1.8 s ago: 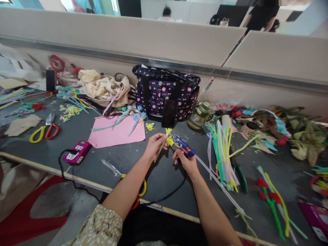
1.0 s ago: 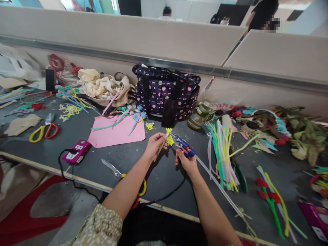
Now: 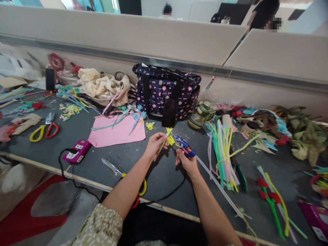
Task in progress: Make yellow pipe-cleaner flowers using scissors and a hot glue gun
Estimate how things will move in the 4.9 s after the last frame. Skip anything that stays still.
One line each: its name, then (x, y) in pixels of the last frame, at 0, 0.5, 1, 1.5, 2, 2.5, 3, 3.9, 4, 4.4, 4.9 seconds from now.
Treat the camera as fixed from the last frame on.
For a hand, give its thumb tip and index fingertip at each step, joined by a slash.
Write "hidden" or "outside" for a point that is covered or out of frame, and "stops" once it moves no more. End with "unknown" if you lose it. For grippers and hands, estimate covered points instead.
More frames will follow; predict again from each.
blue hot glue gun: (184, 146) (183, 146) (184, 147) (183, 147) (187, 143) (184, 142) (188, 140) (182, 142) (181, 141) (187, 142) (189, 141)
right hand: (176, 149)/(179, 160) (176, 150)/(179, 158) (175, 150)/(177, 157) (175, 150)/(177, 158) (179, 146)/(181, 148) (181, 147)/(185, 145) (183, 144)/(184, 144) (179, 148)/(183, 145) (180, 148)/(183, 145) (178, 145)/(181, 145) (179, 144)/(180, 144)

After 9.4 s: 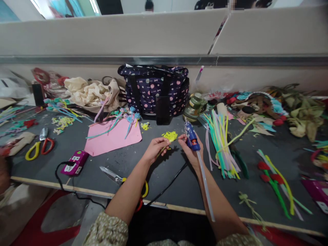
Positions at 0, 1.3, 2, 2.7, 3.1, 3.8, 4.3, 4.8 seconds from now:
blue hot glue gun: (192, 137) (189, 138) (188, 139) (192, 139) (190, 140) (195, 140) (194, 139) (184, 142)
yellow pipe-cleaner flower with stem: (166, 144) (167, 145) (167, 145) (167, 144) (167, 143) (167, 142) (163, 142) (160, 135)
left hand: (171, 142)/(170, 144) (172, 145)/(171, 146) (172, 144)/(171, 146) (172, 144)/(171, 145) (172, 143)/(171, 145) (171, 143)/(170, 145) (166, 137)/(167, 138) (162, 135)/(163, 135)
right hand: (180, 140)/(183, 138) (179, 141)/(182, 140) (179, 142)/(181, 141) (180, 141)/(182, 138) (180, 141)/(182, 141) (184, 140)/(186, 141) (182, 140)/(183, 140) (176, 146)/(174, 145)

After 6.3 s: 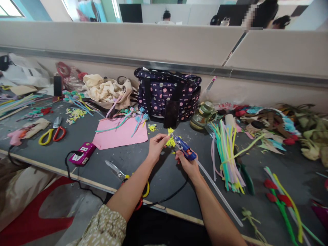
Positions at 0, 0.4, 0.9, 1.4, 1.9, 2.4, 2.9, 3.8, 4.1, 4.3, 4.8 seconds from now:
blue hot glue gun: (185, 149) (185, 149) (185, 149) (184, 150) (184, 150) (184, 150) (183, 150) (195, 142) (181, 147) (173, 150) (181, 146)
yellow pipe-cleaner flower with stem: (168, 137) (168, 137) (168, 137) (168, 137) (168, 137) (168, 137) (167, 137) (166, 136) (163, 135) stops
left hand: (169, 137)/(170, 138) (170, 137)/(170, 138) (170, 138)/(170, 138) (170, 138)/(170, 138) (170, 137)/(170, 138) (170, 138)/(170, 138) (169, 138)/(170, 138) (168, 136)/(168, 137) (165, 135)/(165, 136) stops
right hand: (177, 152)/(176, 151) (177, 152)/(176, 151) (176, 153)/(176, 150) (176, 153)/(176, 151) (176, 153)/(177, 153) (176, 153)/(178, 155) (175, 153)/(176, 153) (185, 145)/(187, 146) unknown

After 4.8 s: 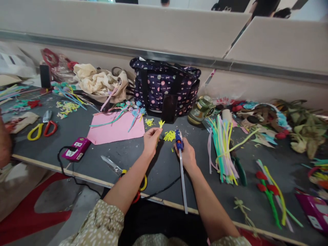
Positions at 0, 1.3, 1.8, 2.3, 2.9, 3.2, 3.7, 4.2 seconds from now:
blue hot glue gun: (179, 141) (201, 138) (201, 139) (198, 139) (198, 140) (199, 141) (200, 141) (203, 140)
yellow pipe-cleaner flower with stem: (160, 129) (169, 142) (171, 146) (172, 146) (172, 146) (172, 146) (172, 146) (170, 146)
left hand: (162, 129)/(162, 131) (174, 140)/(173, 142) (176, 145)/(175, 147) (178, 145)/(177, 147) (178, 145)/(176, 147) (178, 145)/(176, 147) (178, 146)/(177, 148) (177, 143)/(176, 144)
right hand: (177, 146)/(178, 145) (188, 138)/(191, 138) (187, 139)/(191, 139) (185, 140)/(189, 139) (185, 139)/(189, 140) (185, 139)/(189, 140) (186, 139)/(189, 140) (191, 139)/(192, 139)

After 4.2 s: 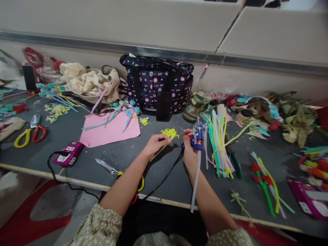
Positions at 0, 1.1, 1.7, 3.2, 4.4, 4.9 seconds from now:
blue hot glue gun: (198, 137) (176, 143) (177, 142) (177, 144) (190, 135) (184, 132)
yellow pipe-cleaner flower with stem: (165, 144) (159, 136) (160, 136) (160, 137) (155, 133) (157, 136)
left hand: (172, 141)/(171, 142) (161, 130)/(162, 131) (162, 132)/(164, 132) (162, 132)/(164, 132) (156, 127)/(156, 128) (158, 129)/(159, 130)
right hand: (186, 136)/(187, 136) (168, 146)/(169, 145) (169, 146)/(170, 143) (168, 147)/(169, 142) (180, 137)/(181, 138) (179, 136)/(184, 136)

